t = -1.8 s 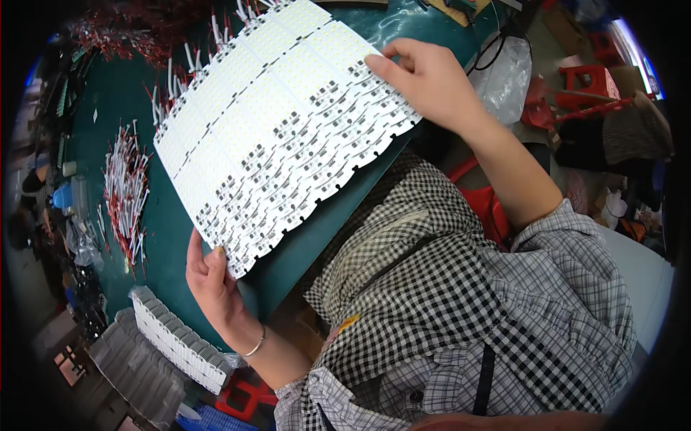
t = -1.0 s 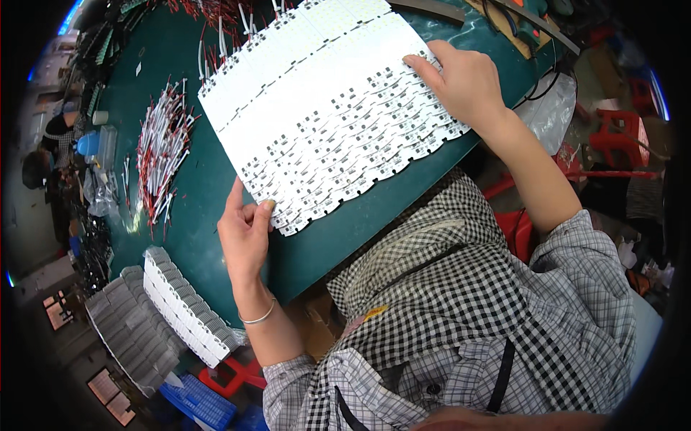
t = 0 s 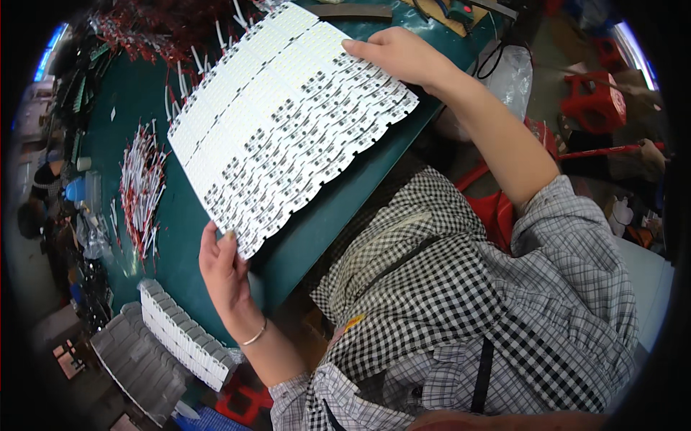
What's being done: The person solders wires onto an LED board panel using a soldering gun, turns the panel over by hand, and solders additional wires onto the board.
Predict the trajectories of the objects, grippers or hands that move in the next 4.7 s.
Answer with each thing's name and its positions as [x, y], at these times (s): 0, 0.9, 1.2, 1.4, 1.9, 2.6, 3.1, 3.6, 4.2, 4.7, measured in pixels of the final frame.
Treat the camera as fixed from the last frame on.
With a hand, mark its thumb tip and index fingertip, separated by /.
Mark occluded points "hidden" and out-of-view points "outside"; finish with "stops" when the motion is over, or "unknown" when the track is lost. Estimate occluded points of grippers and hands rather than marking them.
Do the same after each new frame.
stack of white LED board panels: [287, 127] [277, 125] [276, 122] [277, 116] [276, 117] [254, 102] [268, 107] [266, 106] [263, 98] [271, 125]
left hand: [229, 232]/[224, 217] [229, 208]/[213, 195] [227, 215]/[211, 202] [230, 218]/[210, 205] [244, 233]/[214, 215] [205, 194]/[192, 184] [225, 192]/[203, 185] [231, 192]/[201, 183] [228, 190]/[203, 181] [175, 177]/[187, 170]
right hand: [345, 55]/[371, 62] [333, 59]/[370, 56] [333, 62]/[370, 62] [340, 62]/[373, 62] [364, 66]/[377, 79] [314, 32]/[327, 36] [328, 41]/[348, 45] [344, 48]/[355, 52] [306, 53]/[308, 60] [346, 114]/[338, 86]

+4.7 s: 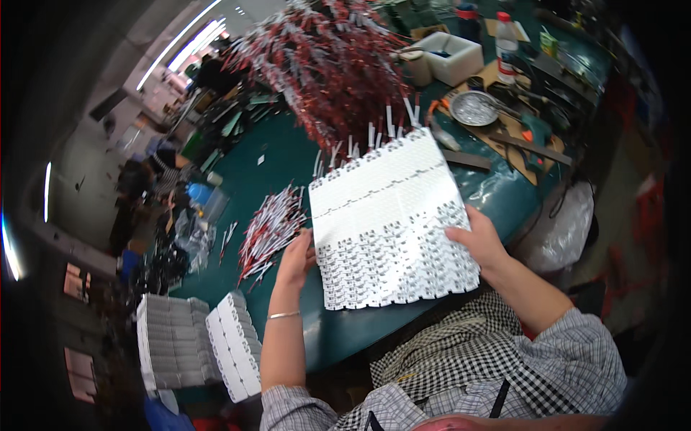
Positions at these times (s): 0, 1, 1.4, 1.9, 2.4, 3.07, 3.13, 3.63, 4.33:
stack of white LED board panels: [391, 224] [415, 222] [401, 219] [396, 216] [411, 216] stops
long flat metal bar: [530, 148] [530, 148] [530, 148] [530, 148] [530, 148] [517, 142] [516, 141] [492, 155] [397, 187]
left hand: [308, 231]/[316, 231] [370, 179]/[372, 176] [341, 190]/[342, 186] [330, 196]/[331, 191] [352, 184]/[354, 182] [338, 213]/[326, 203] [331, 227]/[321, 218] [346, 265]/[332, 249] [345, 258]/[336, 249]
right hand: [445, 231]/[444, 210] [544, 193]/[549, 186] [524, 190]/[526, 178] [477, 174]/[480, 163] [488, 189]/[483, 167] [536, 153]/[542, 146] [536, 151]/[543, 143] [526, 178]/[530, 165] [433, 189]/[434, 175]

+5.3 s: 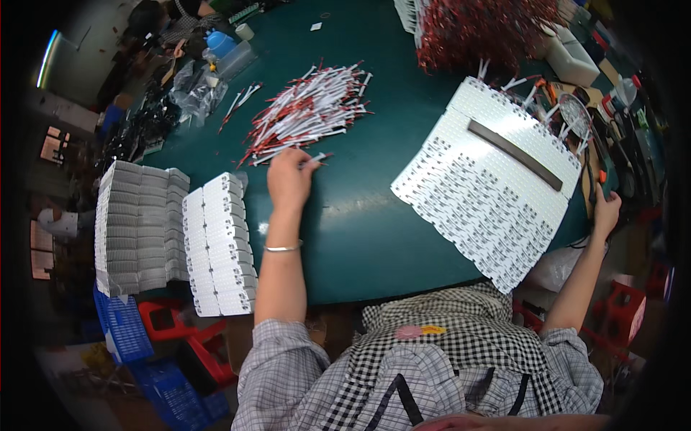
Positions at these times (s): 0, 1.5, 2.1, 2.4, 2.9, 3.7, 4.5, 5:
green soldering gun: [605, 172] [565, 198] [532, 198] [535, 200] [520, 216] [504, 216] [489, 214] [498, 212]
white-sleeved red wire: [317, 158] [477, 227] [491, 240] [492, 240] [482, 249] [396, 199] stops
left hand: [314, 163]/[305, 160] [467, 235]/[472, 221] [468, 248]/[490, 238] [470, 249]/[492, 242] [458, 245]/[478, 239] [388, 203]/[393, 196] stops
right hand: [599, 185]/[612, 194] [522, 244]/[536, 211] [498, 240]/[505, 227] [499, 245]/[506, 229] [487, 258]/[499, 232] [485, 260]/[487, 235] [469, 257]/[471, 237] [477, 257]/[475, 228]

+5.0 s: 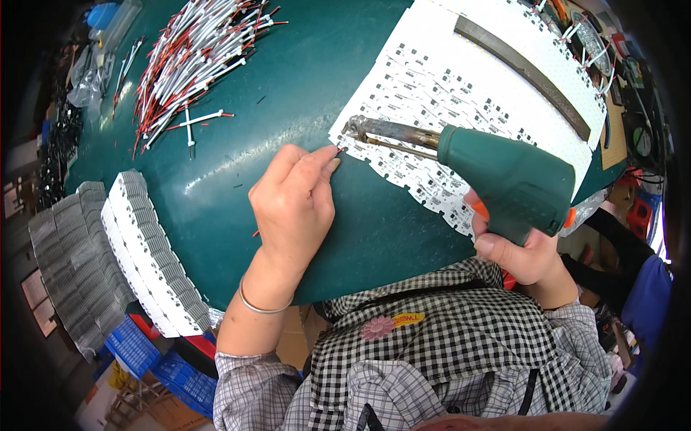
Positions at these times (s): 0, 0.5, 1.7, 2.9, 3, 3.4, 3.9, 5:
green soldering gun: [507, 172] [492, 179] [531, 176] [547, 174] [576, 165] hidden [637, 89] [630, 68]
white-sleeved red wire: [339, 152] [338, 152] [339, 151] [343, 154] [349, 152] hidden hidden [302, 190]
left hand: [326, 161]/[330, 150] [326, 160]/[329, 149] [327, 160]/[332, 151] [336, 163]/[342, 153] [338, 160]/[344, 151] [320, 167]/[327, 156] [317, 164]/[321, 152] [218, 156]/[219, 146]
right hand: [476, 246]/[470, 193] [465, 250]/[470, 203] [495, 249]/[497, 180] [508, 242]/[500, 187] [543, 232]/[531, 174] unknown

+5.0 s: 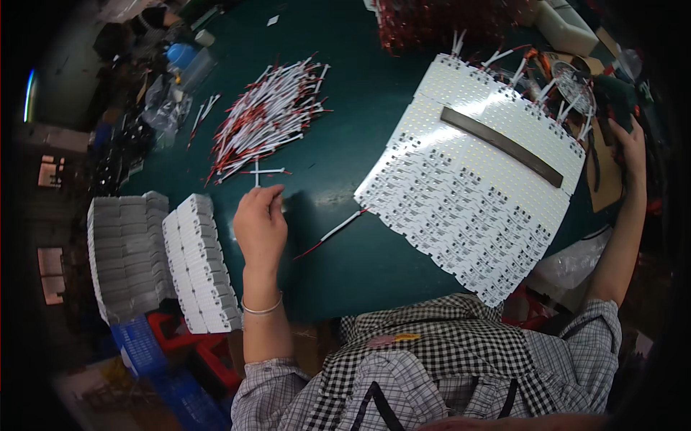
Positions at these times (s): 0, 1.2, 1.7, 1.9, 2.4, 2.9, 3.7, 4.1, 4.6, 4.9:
green soldering gun: [618, 99] [521, 210] [517, 209] [505, 204] [503, 191] [520, 224] [472, 214] [476, 220] [504, 223] [494, 231]
white-sleeved red wire: [267, 171] [466, 247] [461, 249] [440, 253] [441, 265] [361, 209] [370, 201] stops
left hand: [277, 197]/[279, 190] [460, 260]/[465, 249] [458, 253]/[463, 242] [449, 253]/[451, 242] [451, 264]/[462, 253] [360, 213]/[369, 208] [363, 206]/[366, 200] stops
right hand: [611, 120]/[612, 113] [478, 253]/[489, 224] [477, 250]/[488, 226] [468, 253]/[476, 234] [473, 250]/[477, 223] [496, 281]/[499, 242] [455, 264]/[457, 234] [461, 270]/[461, 240] [473, 281]/[477, 234] [468, 281]/[469, 258]

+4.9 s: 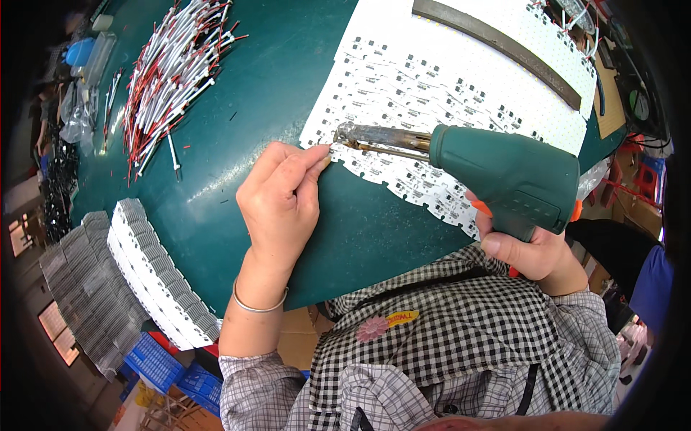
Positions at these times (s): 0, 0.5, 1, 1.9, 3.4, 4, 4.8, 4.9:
green soldering gun: [510, 172] [500, 172] [542, 152] [583, 146] [499, 148] [491, 149] [519, 158] [517, 158]
white-sleeved red wire: [329, 147] [332, 146] [333, 146] [295, 185] hidden hidden hidden hidden
white-sleeved red wire: hidden hidden hidden [162, 110] [325, 135] [326, 133] [337, 137] [337, 137]
left hand: [318, 157]/[323, 150] [320, 158]/[323, 150] [320, 157]/[328, 147] [166, 108]/[158, 101] [317, 148]/[320, 137] [317, 149]/[320, 138] [321, 149]/[330, 139] [321, 149]/[330, 139]
right hand: [481, 242]/[479, 211] [476, 240]/[477, 211] [503, 234]/[497, 164] [552, 218]/[538, 147] [481, 223]/[476, 177] [478, 222]/[473, 177] [494, 230]/[487, 193] [493, 230]/[486, 195]

